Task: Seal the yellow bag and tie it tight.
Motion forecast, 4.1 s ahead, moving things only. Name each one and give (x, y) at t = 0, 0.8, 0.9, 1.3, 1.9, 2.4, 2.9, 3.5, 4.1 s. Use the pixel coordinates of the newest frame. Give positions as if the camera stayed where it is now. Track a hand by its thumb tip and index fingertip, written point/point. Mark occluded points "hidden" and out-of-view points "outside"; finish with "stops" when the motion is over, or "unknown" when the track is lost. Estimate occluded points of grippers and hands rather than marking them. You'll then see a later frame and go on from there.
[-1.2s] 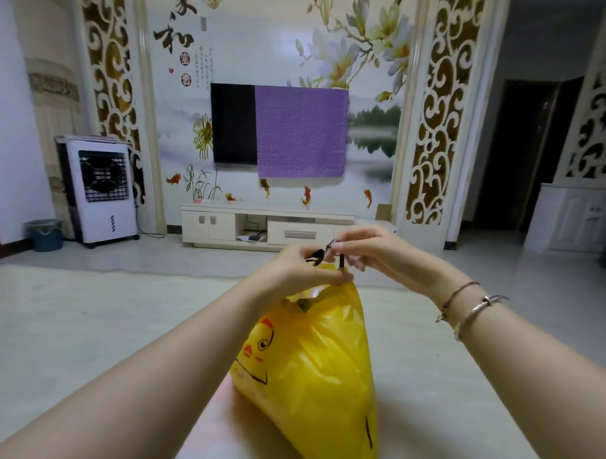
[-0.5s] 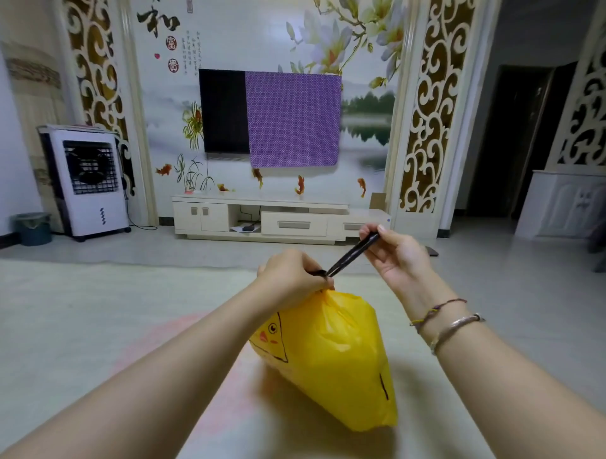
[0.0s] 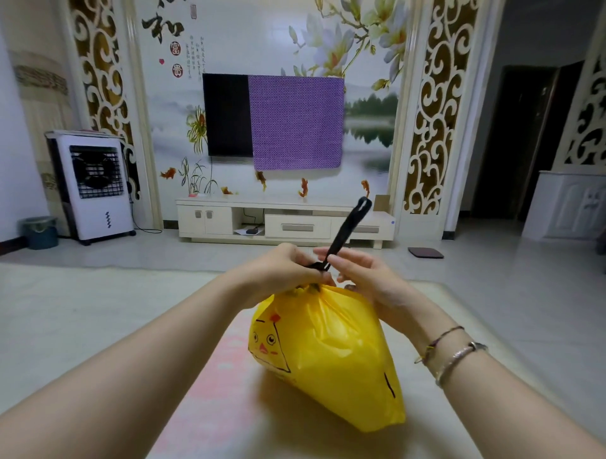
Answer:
yellow drawstring plastic bag: (328, 352) (308, 358) (304, 358) (306, 360) (309, 361) (319, 362) (319, 358) (300, 360) (313, 337)
left hand: (330, 273)/(334, 280) (313, 218)/(334, 230) (328, 221)/(343, 234) (302, 231)/(300, 250) (303, 259)/(312, 264) (328, 246)/(331, 261) (317, 258)/(328, 263) (310, 253)/(309, 248) (301, 252)/(296, 253)
right hand: (328, 259)/(315, 253) (316, 280)/(302, 287) (311, 277)/(295, 284) (310, 271)/(295, 276) (322, 264)/(309, 270) (317, 267)/(309, 276) (326, 267)/(311, 269) (322, 267)/(318, 265) (355, 248)/(354, 246)

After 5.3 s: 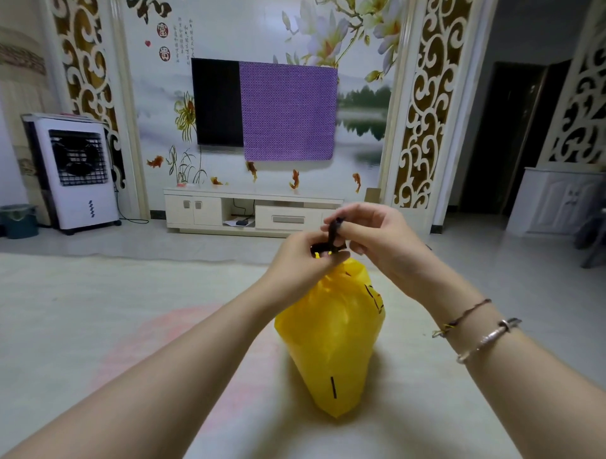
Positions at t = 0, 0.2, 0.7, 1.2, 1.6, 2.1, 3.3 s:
yellow drawstring plastic bag: (332, 331) (324, 342) (319, 344) (339, 339) (340, 342) (322, 353) (326, 330)
left hand: (346, 252)/(349, 248) (340, 238)/(350, 238) (314, 241)/(330, 247) (337, 267)/(336, 258) (335, 273)/(327, 256) (320, 261)/(325, 253) (299, 348)/(288, 295)
right hand: (337, 227)/(326, 222) (341, 237)/(336, 218) (361, 244)/(362, 246) (355, 288)/(360, 288) (352, 262)/(342, 249) (338, 265)/(327, 256) (375, 300)/(384, 319)

